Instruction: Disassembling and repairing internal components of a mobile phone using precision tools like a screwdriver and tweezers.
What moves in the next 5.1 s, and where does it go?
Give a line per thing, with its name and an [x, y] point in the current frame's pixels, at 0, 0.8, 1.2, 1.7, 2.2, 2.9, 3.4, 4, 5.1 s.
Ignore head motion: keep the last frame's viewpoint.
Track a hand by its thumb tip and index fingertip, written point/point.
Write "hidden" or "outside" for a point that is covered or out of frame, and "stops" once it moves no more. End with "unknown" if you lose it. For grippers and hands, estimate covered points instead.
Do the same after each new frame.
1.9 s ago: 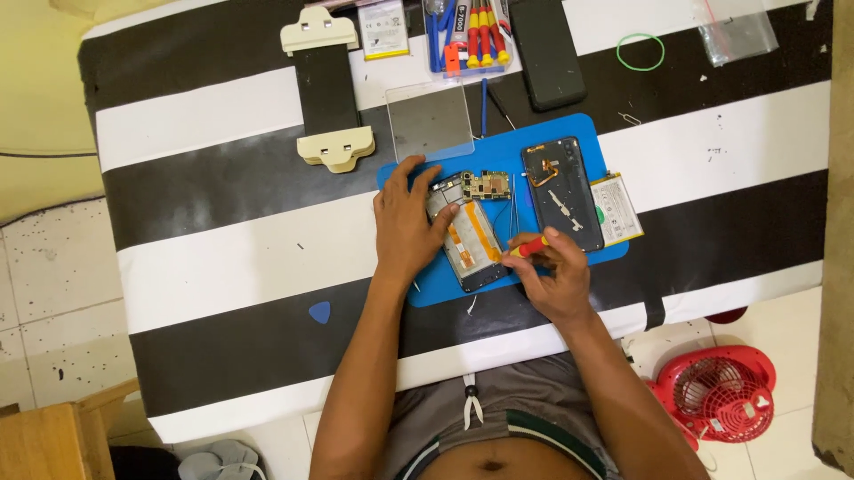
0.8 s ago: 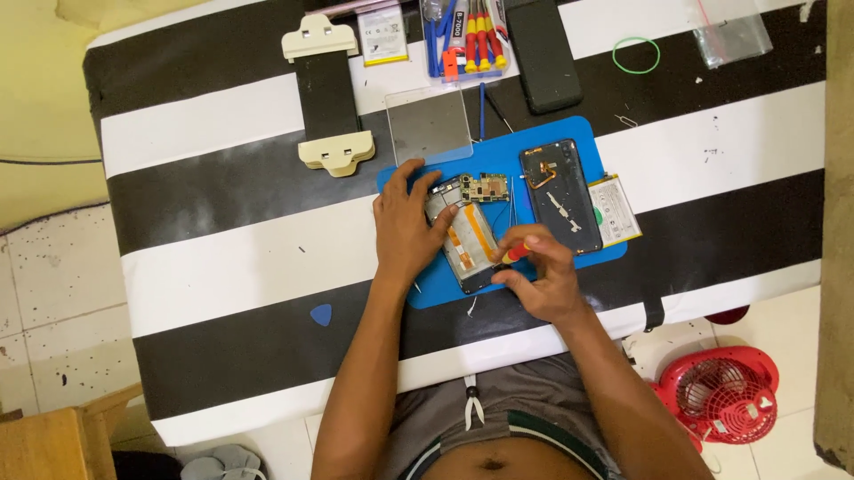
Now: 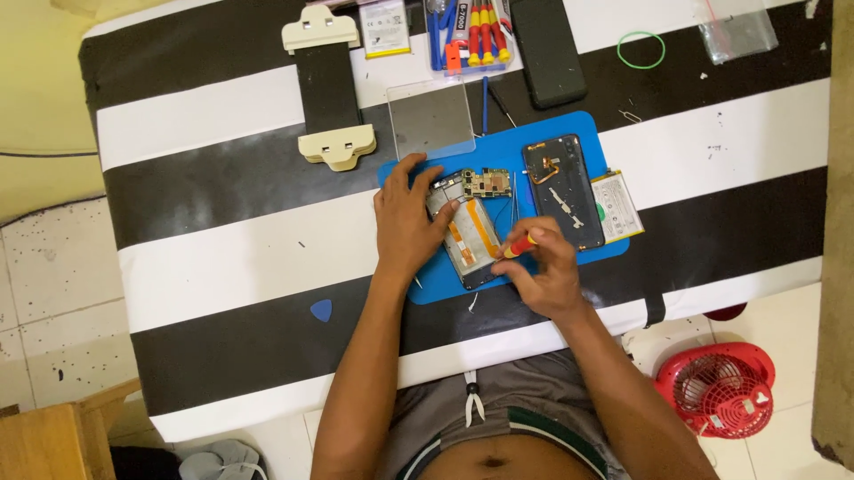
right hand: [499, 260]/[533, 222] [508, 257]/[538, 222] [513, 253]/[540, 218] [519, 249]/[544, 211] [511, 253]/[545, 203] [513, 256]/[531, 220] [516, 255]/[533, 225] [516, 252]/[539, 216] [511, 266]/[541, 242]

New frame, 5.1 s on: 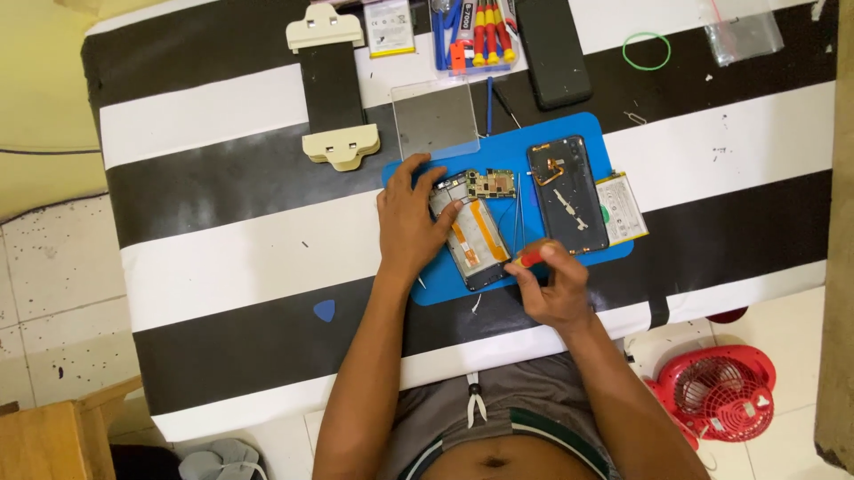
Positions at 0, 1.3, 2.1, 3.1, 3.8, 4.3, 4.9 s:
right hand: [515, 266]/[545, 242] [514, 262]/[539, 233] [517, 263]/[544, 238] [531, 253]/[549, 220] [528, 261]/[542, 240] [515, 271]/[527, 256] [523, 263]/[523, 258]

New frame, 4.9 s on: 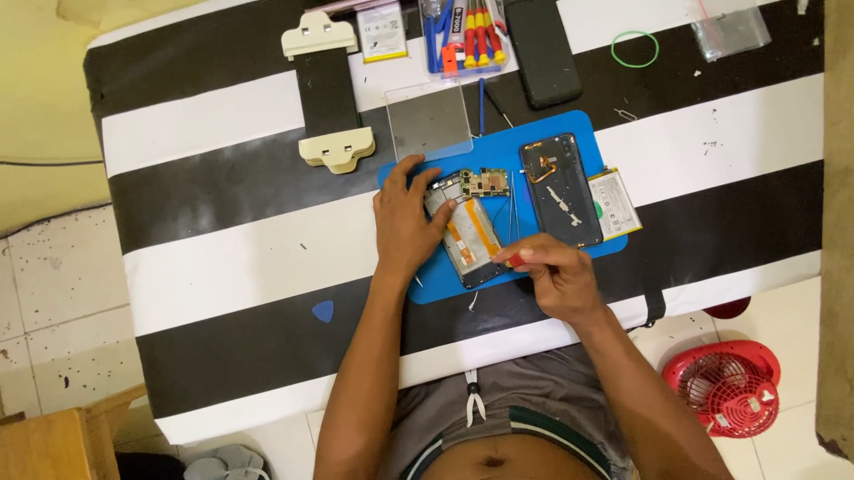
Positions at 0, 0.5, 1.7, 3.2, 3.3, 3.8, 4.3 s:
red and yellow precision screwdriver: [515, 260] [518, 255] [527, 247] [513, 258] [521, 253] [525, 256] [511, 257]
right hand: [516, 258]/[516, 253] [519, 258]/[523, 247] [520, 256]/[542, 233] [505, 275]/[522, 245] [523, 258]/[534, 240] [527, 260]/[536, 246] [510, 260]/[512, 249]

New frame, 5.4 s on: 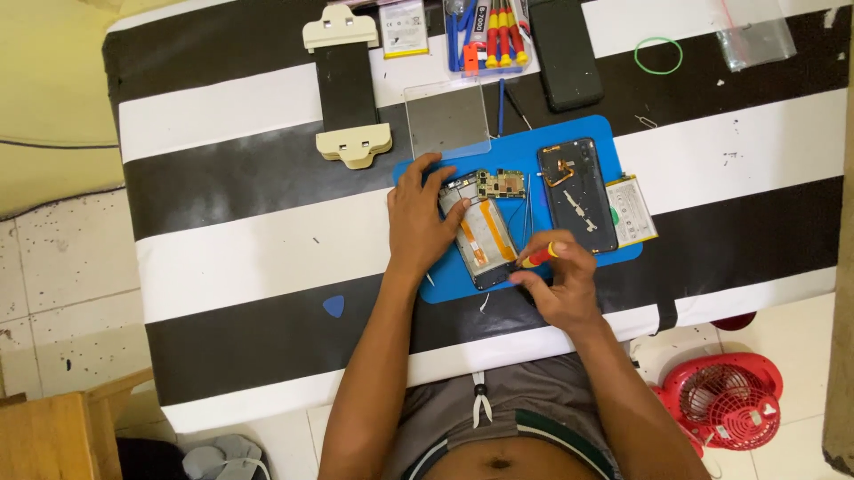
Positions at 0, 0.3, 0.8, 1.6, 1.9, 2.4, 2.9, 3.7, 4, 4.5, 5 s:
red and yellow precision screwdriver: [536, 257] [539, 253] [539, 256] [545, 252] [544, 258] [509, 260] [502, 263] [492, 271] [498, 267] [500, 260] [498, 257]
right hand: [518, 272]/[556, 241] [526, 264]/[556, 230] [526, 264]/[558, 239] [529, 267]/[562, 239] [543, 263]/[561, 241] [491, 273]/[529, 236] [486, 275]/[524, 245] [491, 273]/[494, 256] [496, 274]/[509, 255] [502, 267]/[515, 243] [491, 273]/[512, 236]

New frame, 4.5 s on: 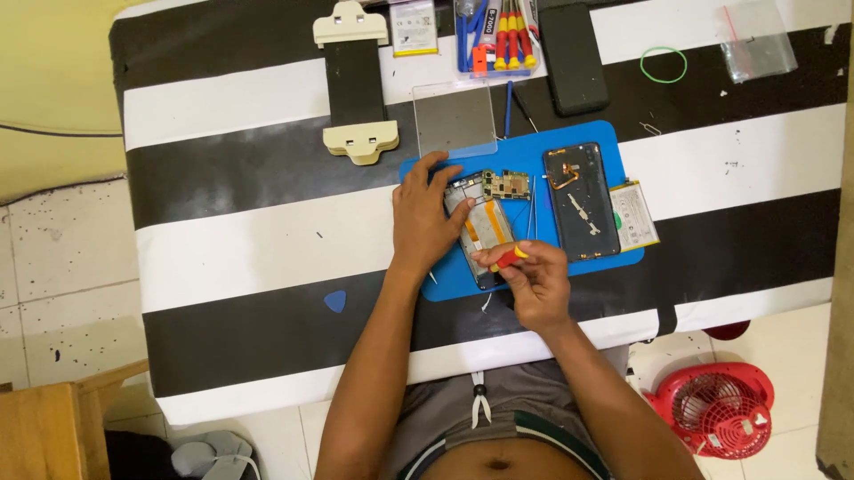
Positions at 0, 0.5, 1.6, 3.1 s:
right hand: [507, 266]/[521, 242] [495, 272]/[518, 235] [490, 272]/[512, 235] [485, 280]/[505, 257]

